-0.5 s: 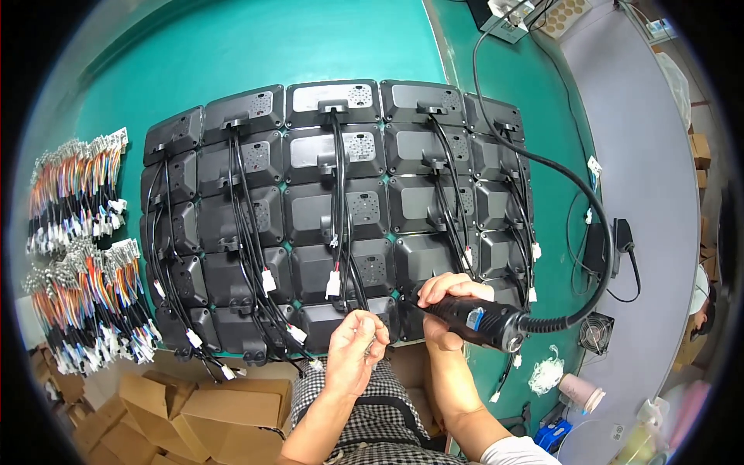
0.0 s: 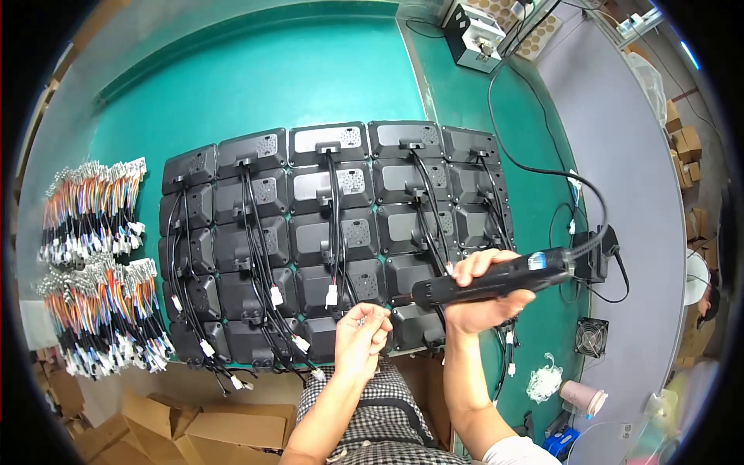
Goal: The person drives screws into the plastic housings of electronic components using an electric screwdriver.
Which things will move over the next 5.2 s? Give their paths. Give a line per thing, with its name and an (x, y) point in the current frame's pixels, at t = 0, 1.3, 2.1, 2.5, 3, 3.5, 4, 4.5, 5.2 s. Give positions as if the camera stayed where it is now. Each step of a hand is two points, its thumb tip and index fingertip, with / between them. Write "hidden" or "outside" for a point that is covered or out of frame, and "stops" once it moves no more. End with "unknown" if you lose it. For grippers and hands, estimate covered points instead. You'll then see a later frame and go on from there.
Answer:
black corded electric screwdriver: (494, 279) (452, 170) (428, 175) (422, 172) (470, 184) (489, 196) (488, 207) (445, 232) (442, 228)
handful of small silver screws: (362, 322) (344, 273) (324, 250) (316, 250) (331, 255) (347, 261) (364, 266) (348, 257) (325, 245)
left hand: (378, 308)/(386, 311) (348, 246)/(364, 249) (339, 239)/(348, 241) (334, 238)/(344, 237) (348, 231)/(364, 237) (365, 227)/(383, 242) (366, 235)/(386, 256) (325, 246)/(336, 243) (344, 236)/(352, 232)
right hand: (533, 302)/(498, 257) (454, 184)/(451, 160) (418, 188)/(423, 165) (409, 186)/(415, 166) (528, 198)/(481, 161) (547, 220)/(496, 172) (545, 233)/(496, 182) (436, 255)/(440, 217) (427, 252)/(433, 216)

